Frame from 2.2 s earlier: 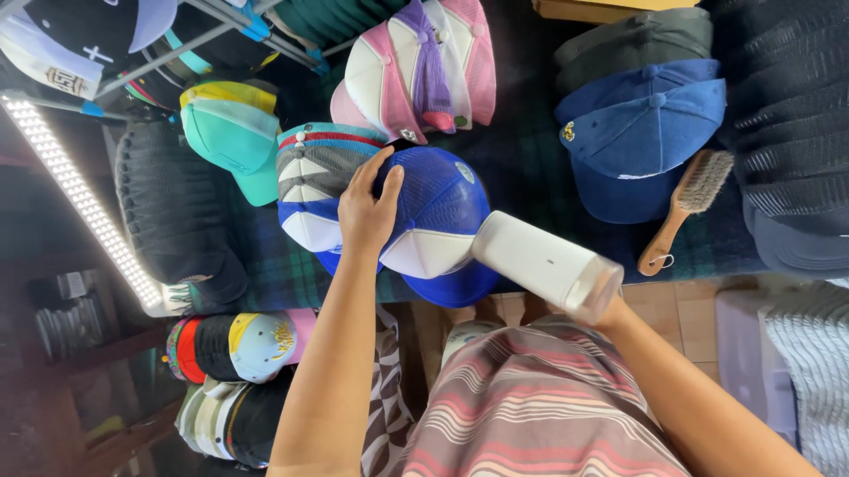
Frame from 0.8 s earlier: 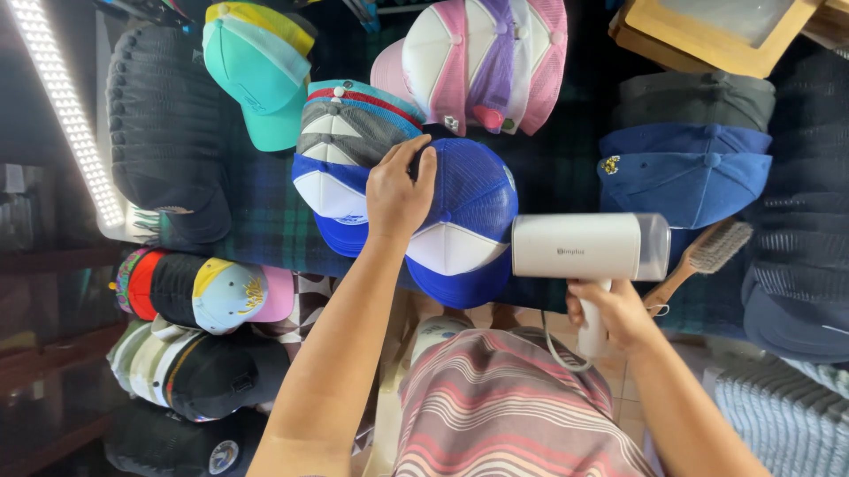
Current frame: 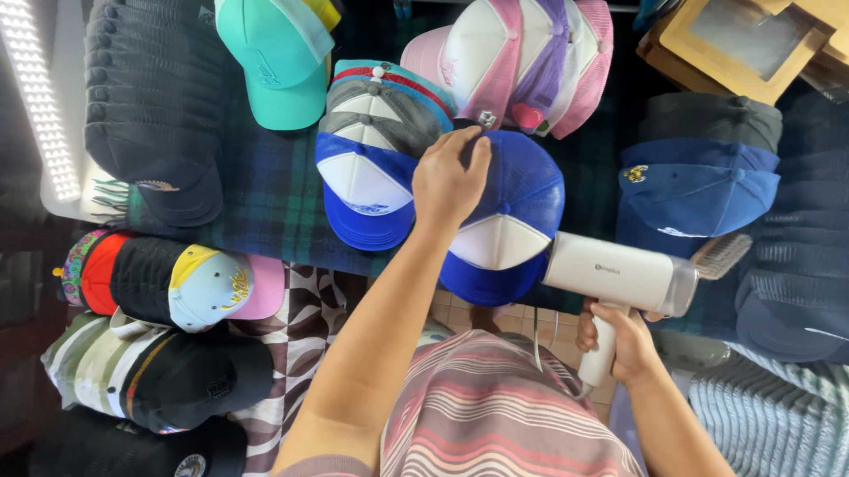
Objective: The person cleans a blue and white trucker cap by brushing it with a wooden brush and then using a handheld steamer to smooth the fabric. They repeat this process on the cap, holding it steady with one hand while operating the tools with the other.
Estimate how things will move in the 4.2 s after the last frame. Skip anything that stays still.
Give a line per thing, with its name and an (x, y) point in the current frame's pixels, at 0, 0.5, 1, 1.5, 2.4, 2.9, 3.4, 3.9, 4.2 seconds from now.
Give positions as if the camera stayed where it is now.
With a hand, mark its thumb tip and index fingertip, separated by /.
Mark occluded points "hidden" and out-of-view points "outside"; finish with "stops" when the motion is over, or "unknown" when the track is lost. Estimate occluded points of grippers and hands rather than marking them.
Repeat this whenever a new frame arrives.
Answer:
white handheld steamer: (617, 276) (614, 268) (556, 324) (540, 327) (404, 294) (447, 323) (592, 324) (617, 217) (617, 180)
blue and white trucker cap: (504, 216) (507, 213) (511, 213) (504, 211) (512, 210) (507, 209) (507, 209) (507, 209) (509, 198)
left hand: (485, 139)/(479, 129) (449, 268)/(453, 264) (454, 268)/(462, 273) (448, 267)/(456, 272) (424, 264)/(455, 280) (412, 250)/(451, 280) (420, 252)/(447, 280) (496, 207)/(486, 171) (521, 206)/(513, 173)
right hand: (593, 306)/(587, 315) (593, 293)/(583, 291) (533, 334)/(532, 335) (519, 331)/(514, 349) (418, 338)/(440, 320) (458, 377)/(484, 346) (575, 373)/(587, 367) (592, 254)/(599, 260) (585, 205)/(586, 215)

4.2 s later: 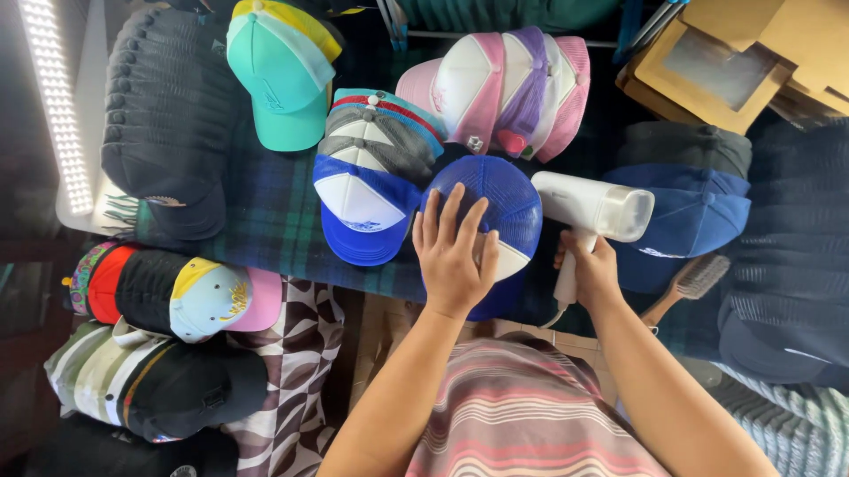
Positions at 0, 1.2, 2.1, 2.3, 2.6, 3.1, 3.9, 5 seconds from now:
white handheld steamer: (590, 208) (576, 254) stops
blue and white trucker cap: (491, 223) (468, 235) (460, 236) (460, 237) (463, 237) (458, 236) (505, 239) (488, 234)
left hand: (493, 232)/(485, 202) (421, 246)/(420, 212) (432, 167)/(452, 156) (425, 174)/(444, 164) (413, 186)/(418, 171) (422, 137)/(417, 121) (433, 258)/(446, 267) (432, 280)/(452, 295)
right hand: (564, 230)/(566, 239) (591, 306)/(589, 294) (485, 205)/(503, 167) (488, 210)/(508, 175) (489, 208)/(506, 173) (495, 209)/(508, 174) (555, 293)/(549, 290) (521, 293)/(498, 297)

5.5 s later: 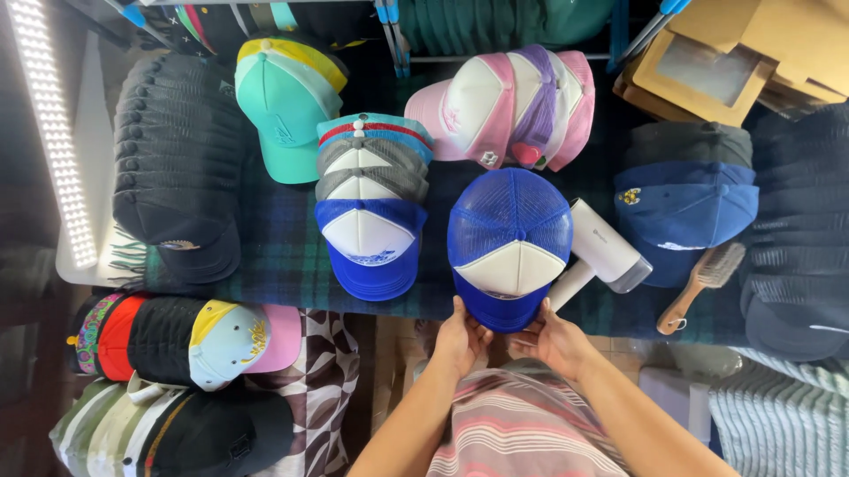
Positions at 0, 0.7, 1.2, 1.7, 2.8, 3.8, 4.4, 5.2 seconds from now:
left hand: (457, 297)/(475, 310) (499, 310)/(438, 253) (454, 278)/(466, 272) (445, 266)/(465, 266) (427, 261)/(447, 264) (482, 234)/(468, 200) (498, 211)/(497, 179) (453, 210)/(465, 181)
right hand: (543, 298)/(523, 315) (559, 267)/(548, 271) (565, 263)/(549, 270) (560, 274)/(546, 282) (553, 275)/(553, 269) (533, 229)/(557, 198) (510, 219)/(511, 179) (555, 208)/(541, 177)

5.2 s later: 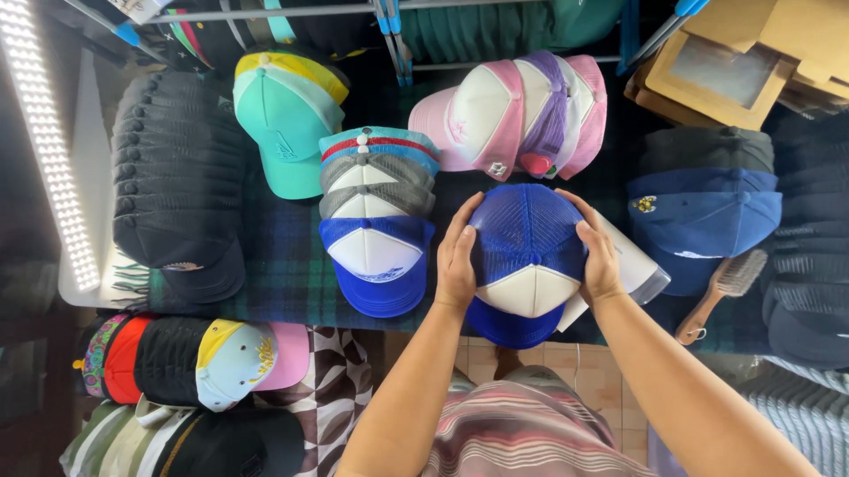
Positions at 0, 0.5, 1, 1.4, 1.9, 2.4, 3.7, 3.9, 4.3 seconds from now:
blue and white trucker cap: (525, 262) (522, 265) (521, 263) (525, 265) (542, 254) (589, 318) (430, 252) (345, 238) (250, 160)
left hand: (467, 229)/(479, 197) (448, 237)/(466, 215) (469, 320)/(464, 300) (480, 312)/(475, 293) (486, 322)/(473, 279) (493, 345)/(479, 281) (371, 319)/(352, 290) (303, 304)/(280, 283) (230, 214)/(215, 204)
right hand: (574, 225)/(557, 191) (587, 219)/(575, 201) (583, 321)/(578, 305) (568, 309)/(568, 292) (588, 310)/(573, 287) (762, 267)/(743, 225) (599, 271)/(583, 269) (562, 256)/(546, 254) (542, 210)/(536, 205)

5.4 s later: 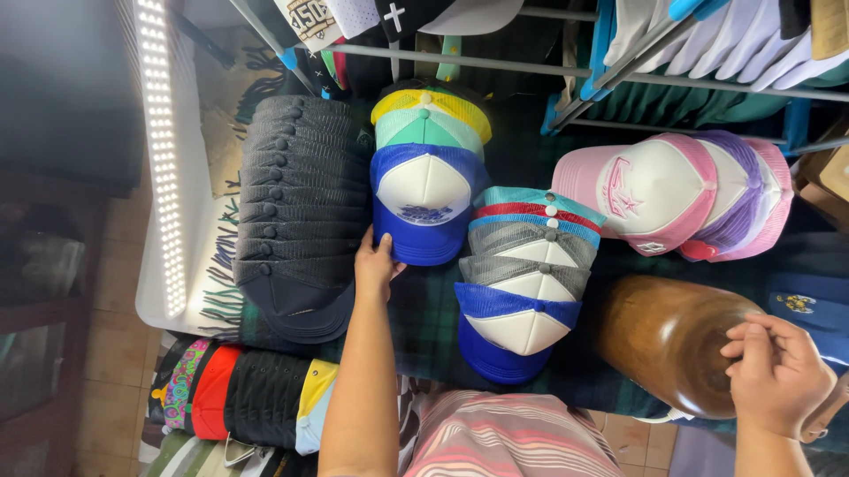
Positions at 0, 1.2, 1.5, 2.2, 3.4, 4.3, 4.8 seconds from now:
blue and white trucker cap: (515, 331) (515, 331) (515, 331) (534, 356) (706, 364) (712, 377) (696, 361)
left hand: (387, 235)/(377, 221) (433, 267)/(408, 237) (459, 318)/(446, 299) (478, 346)/(468, 316) (653, 370)/(659, 342) (649, 406)/(600, 368) (655, 414)/(608, 364)
right hand: (758, 323)/(749, 320) (756, 323)/(748, 320) (592, 353)/(582, 340) (585, 388)/(604, 338) (736, 258)/(724, 249) (785, 371)/(788, 328) (806, 375)/(830, 334)

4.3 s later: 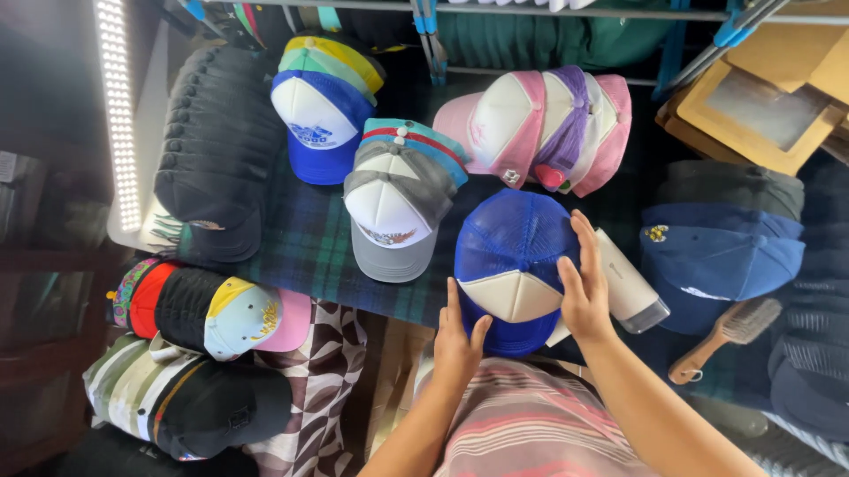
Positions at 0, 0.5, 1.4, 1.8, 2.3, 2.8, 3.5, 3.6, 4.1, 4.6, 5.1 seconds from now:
blue and white trucker cap: (515, 272) (520, 268) (523, 278) (517, 273) (513, 262) (525, 271) (511, 271) (511, 271) (533, 269) (530, 268) (527, 272)
wooden brush: (727, 337) (727, 337) (727, 337) (727, 337) (727, 337) (727, 337) (733, 330) (733, 331) (707, 348) (617, 175) (522, 234)
left hand: (488, 317)/(449, 281) (489, 323)/(450, 275) (522, 245)/(520, 212) (498, 215)/(503, 189) (456, 214)/(478, 205) (465, 290)/(475, 302) (435, 295)/(442, 286) (431, 289)/(438, 279) (514, 273)/(516, 247) (491, 259)/(479, 225) (481, 258)/(461, 230)
right hand: (565, 259)/(574, 221) (582, 262)/(602, 222) (541, 242)/(547, 212) (543, 228)/(548, 201) (589, 244)/(582, 229) (570, 311)/(567, 304) (693, 361)/(700, 357) (704, 349)/(725, 347) (690, 392)/(721, 371) (651, 206)/(639, 195) (581, 203)/(583, 200)

